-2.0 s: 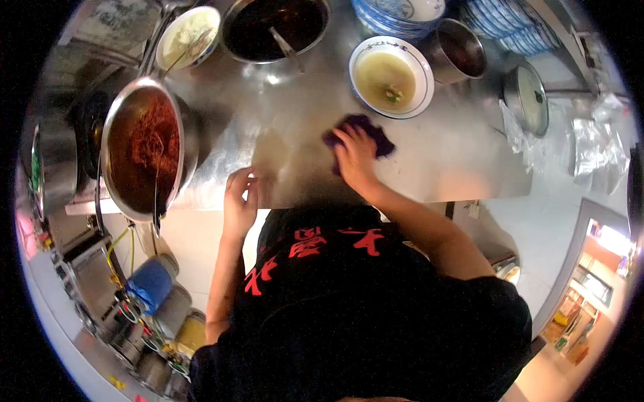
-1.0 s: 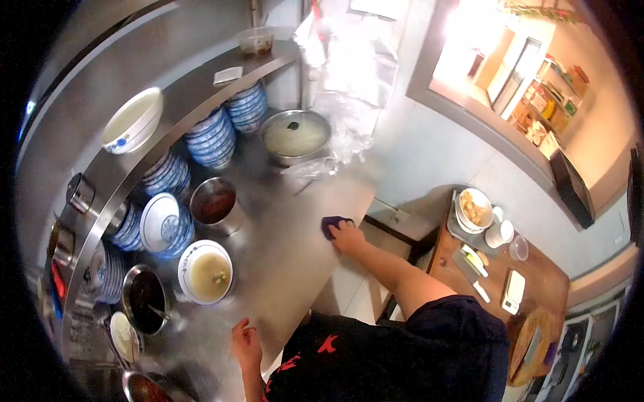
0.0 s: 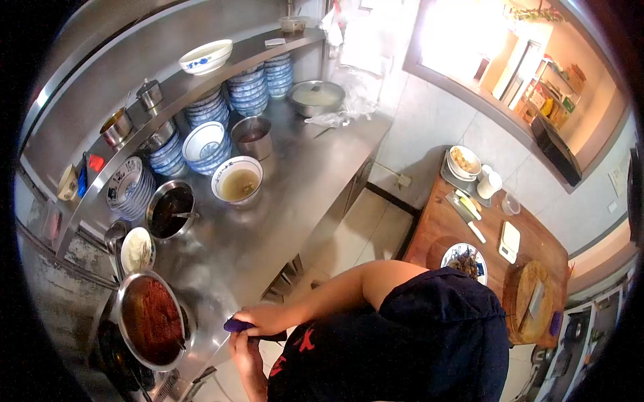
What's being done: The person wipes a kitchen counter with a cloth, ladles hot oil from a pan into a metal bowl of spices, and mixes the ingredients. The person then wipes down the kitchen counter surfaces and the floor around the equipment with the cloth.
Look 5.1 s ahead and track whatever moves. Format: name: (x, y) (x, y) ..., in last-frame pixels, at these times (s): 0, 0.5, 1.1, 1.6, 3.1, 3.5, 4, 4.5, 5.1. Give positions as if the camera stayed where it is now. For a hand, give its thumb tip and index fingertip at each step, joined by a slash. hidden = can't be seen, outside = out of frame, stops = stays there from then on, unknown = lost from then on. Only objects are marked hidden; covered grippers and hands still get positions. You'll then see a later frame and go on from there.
purple cloth: (240, 326) (228, 351) (220, 300) (205, 298) (201, 328) stops
long metal ladle: hidden (131, 376) (131, 376) (131, 376) (131, 376) (118, 368) (112, 358) (105, 359) (120, 361)
left hand: (243, 331)/(242, 318) (245, 354)/(233, 349) outside outside outside outside outside outside outside
right hand: (248, 334)/(237, 323) (243, 350)/(235, 347) (241, 311)/(227, 296) (231, 308)/(217, 296) (148, 399)/(153, 386) (119, 385)/(117, 372) (107, 368)/(108, 365) (119, 382)/(115, 382) (119, 370)/(120, 368)

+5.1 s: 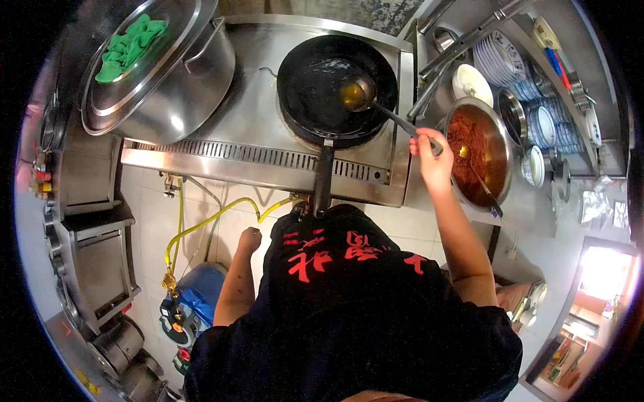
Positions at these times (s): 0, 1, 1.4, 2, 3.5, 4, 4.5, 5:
long metal ladle: (385, 113) (407, 150) (414, 165) (443, 189) (474, 171) (518, 194) (513, 201) (355, 122)
left hand: (259, 233)/(257, 233) (262, 225)/(261, 223) (265, 224)/(264, 223) (276, 222)/(274, 222) (272, 291)/(269, 287) (294, 288)/(291, 287) (271, 255)/(269, 253) (238, 255)/(237, 249)
right hand: (421, 136)/(418, 134) (459, 183)/(453, 178) (466, 205)/(461, 200) (502, 232)/(494, 228) (533, 236)/(527, 225) (540, 239)/(539, 235) (532, 247)/(529, 243) (360, 203)/(359, 197)

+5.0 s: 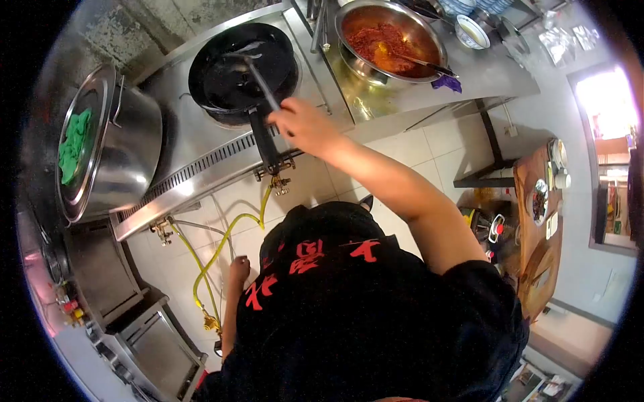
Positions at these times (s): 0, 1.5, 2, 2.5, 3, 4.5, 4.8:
purple cloth: (448, 83) (448, 83) (448, 83) (448, 83) (448, 83) (460, 75) (462, 76)
long metal ladle: (258, 79) (262, 99) stops
left hand: (246, 259)/(244, 256) (281, 223)/(278, 220) (287, 226)/(285, 227) (279, 230)/(278, 230) (266, 242)/(265, 241) (350, 212)/(344, 210) (379, 175)/(374, 176)
right hand: (284, 129)/(278, 123) (430, 234)/(429, 230) (437, 201)/(435, 195) (428, 203)/(425, 197) (364, 135)/(362, 125) (461, 85)/(460, 74) (464, 79)/(460, 71)

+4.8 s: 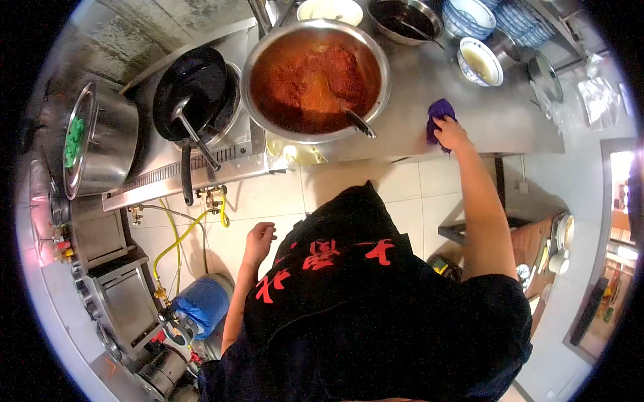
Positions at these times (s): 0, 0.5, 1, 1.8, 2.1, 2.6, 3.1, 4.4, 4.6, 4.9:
purple cloth: (441, 121) (445, 138) stops
long metal ladle: (193, 133) (193, 133) (193, 133) (193, 133) (193, 133) (193, 133) (193, 133) (163, 97) (180, 109) (194, 122)
large metal bowl of red spices: (316, 81) (315, 82) (375, 81) (416, 76) stops
left hand: (272, 228)/(273, 226) (309, 163)/(302, 150) (375, 158)/(371, 140) (302, 225)/(307, 213) (287, 234)/(293, 225) (285, 214)/(289, 212) (206, 198)/(211, 194) (181, 215)/(186, 211) (180, 217)/(185, 212) (180, 220)/(185, 217)
right hand: (438, 127)/(436, 115) (385, 71)/(388, 78) (443, 88)/(446, 92) (436, 166)/(432, 164) (410, 169)/(405, 168) (386, 161)/(380, 163) (235, 164)/(236, 147) (177, 148)/(186, 146) (191, 150)/(201, 148) (200, 157)/(211, 154)

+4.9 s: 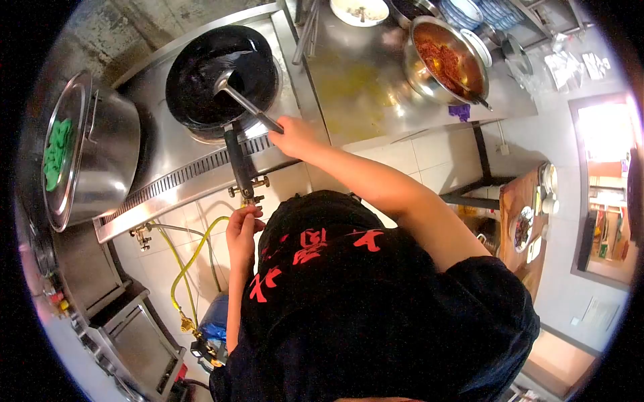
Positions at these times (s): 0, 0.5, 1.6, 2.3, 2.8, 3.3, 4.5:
long metal ladle: (243, 100) (265, 111) (302, 106) stops
large metal bowl of red spices: (447, 61) (447, 61) (448, 64) (445, 77) (445, 76) (459, 116) (387, 189)
left hand: (250, 215)/(255, 210) (303, 179)/(308, 174) (448, 94)/(447, 98) (462, 106)/(456, 114) (456, 111)/(454, 113) (467, 165)/(462, 166) (406, 227)/(407, 228)
right hand: (271, 134)/(280, 131) (317, 139)/(316, 136) (473, 128)/(470, 125) (485, 83)/(480, 86) (480, 84)/(482, 89) (490, 115)/(491, 120) (421, 170)/(422, 171)

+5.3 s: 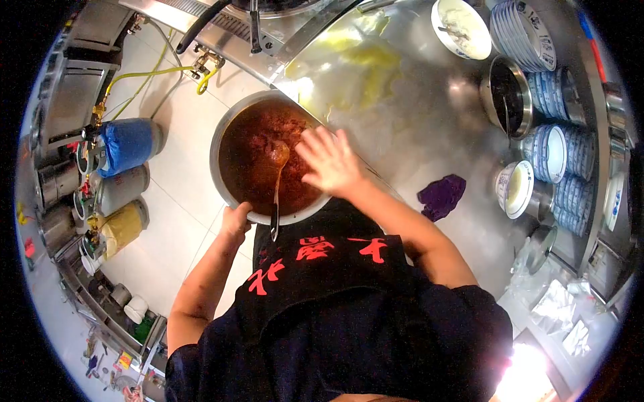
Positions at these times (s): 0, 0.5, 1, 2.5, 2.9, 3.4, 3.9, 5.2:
right hand: (305, 178)/(301, 145) (374, 106)/(384, 80) (315, 194)/(302, 166) (338, 202)/(327, 177) (349, 192)/(340, 169) (399, 70)/(406, 48) (325, 195)/(311, 167) (289, 73)/(276, 53)

